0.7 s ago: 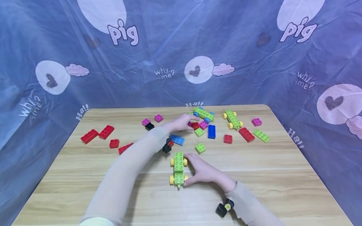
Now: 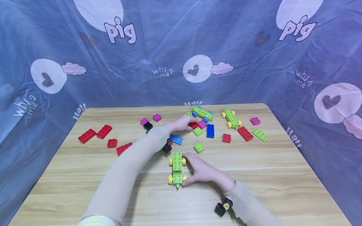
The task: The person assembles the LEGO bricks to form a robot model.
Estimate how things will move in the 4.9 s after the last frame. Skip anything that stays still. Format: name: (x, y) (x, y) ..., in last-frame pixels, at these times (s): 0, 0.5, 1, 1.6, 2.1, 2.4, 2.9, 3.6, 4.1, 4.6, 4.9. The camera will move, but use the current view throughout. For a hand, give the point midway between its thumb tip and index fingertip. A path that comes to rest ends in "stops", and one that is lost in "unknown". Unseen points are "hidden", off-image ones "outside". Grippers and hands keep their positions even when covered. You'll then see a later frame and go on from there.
small red square brick: (194, 126) (193, 126) (193, 126) (193, 125) (191, 124) (188, 126) (184, 129) (177, 137) (175, 142) (175, 146) (175, 148)
left hand: (200, 126) (199, 127) (199, 129) (199, 126) (197, 125) (195, 126) (191, 129) (184, 137) (182, 141) (183, 147) (183, 149)

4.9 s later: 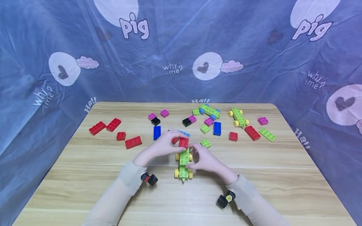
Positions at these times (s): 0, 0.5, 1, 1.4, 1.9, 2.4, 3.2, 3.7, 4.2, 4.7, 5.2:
small red square brick: (184, 143) (183, 148) stops

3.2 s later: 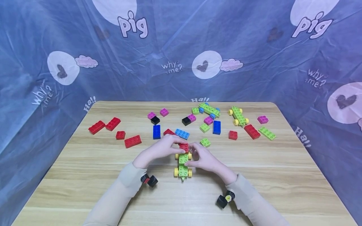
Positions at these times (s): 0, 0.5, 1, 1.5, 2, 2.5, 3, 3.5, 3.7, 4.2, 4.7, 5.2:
small red square brick: (184, 148) (185, 148) (184, 149) (184, 149) (184, 148) (184, 148) (183, 148) (183, 148) (183, 148) (183, 148) (170, 145) (157, 142)
green yellow-wheeled car base with stacked bricks: (183, 163) (183, 163) (183, 163) (183, 164) (183, 164) (183, 164) (183, 164) (182, 164) (183, 164) (181, 163) (170, 160) (156, 157)
left hand: (190, 148) (190, 148) (190, 148) (190, 149) (190, 149) (190, 149) (187, 149) (185, 155) (185, 155) (184, 155) (171, 152) (157, 149)
right hand: (189, 157) (188, 156) (188, 157) (188, 157) (188, 157) (188, 157) (188, 155) (190, 154) (189, 154) (188, 155) (175, 152) (161, 149)

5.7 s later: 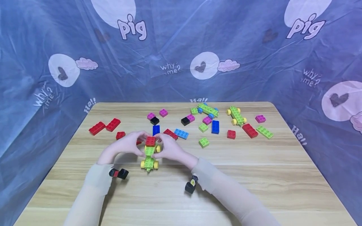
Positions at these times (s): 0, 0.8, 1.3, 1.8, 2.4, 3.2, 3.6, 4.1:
right hand: (154, 148) (153, 148) (160, 147) (183, 140) (211, 130) (237, 119) stops

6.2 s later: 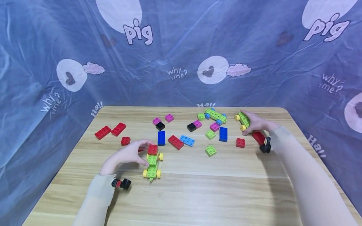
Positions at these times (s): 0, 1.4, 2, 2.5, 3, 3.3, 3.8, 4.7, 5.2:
flat green yellow-wheeled car base: (244, 121) (245, 119) (240, 117) (228, 123) (212, 142) (204, 154) (200, 163) (197, 166) (197, 167)
left hand: (155, 156) (155, 155) (161, 139) (176, 133) (194, 142) (198, 149) (200, 161) (199, 167) (198, 167)
right hand: (247, 123) (247, 119) (242, 118) (229, 124) (212, 143) (204, 155) (200, 165) (197, 170) (196, 170)

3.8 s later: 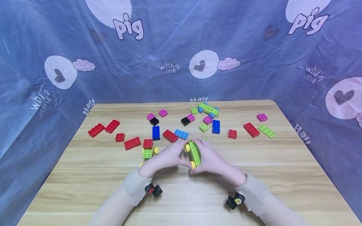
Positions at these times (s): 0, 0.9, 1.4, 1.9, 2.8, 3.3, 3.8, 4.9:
left hand: (195, 153) (194, 159) stops
right hand: (194, 157) (191, 162) (191, 162) (195, 161) (199, 161) (199, 161) (200, 150) (198, 122)

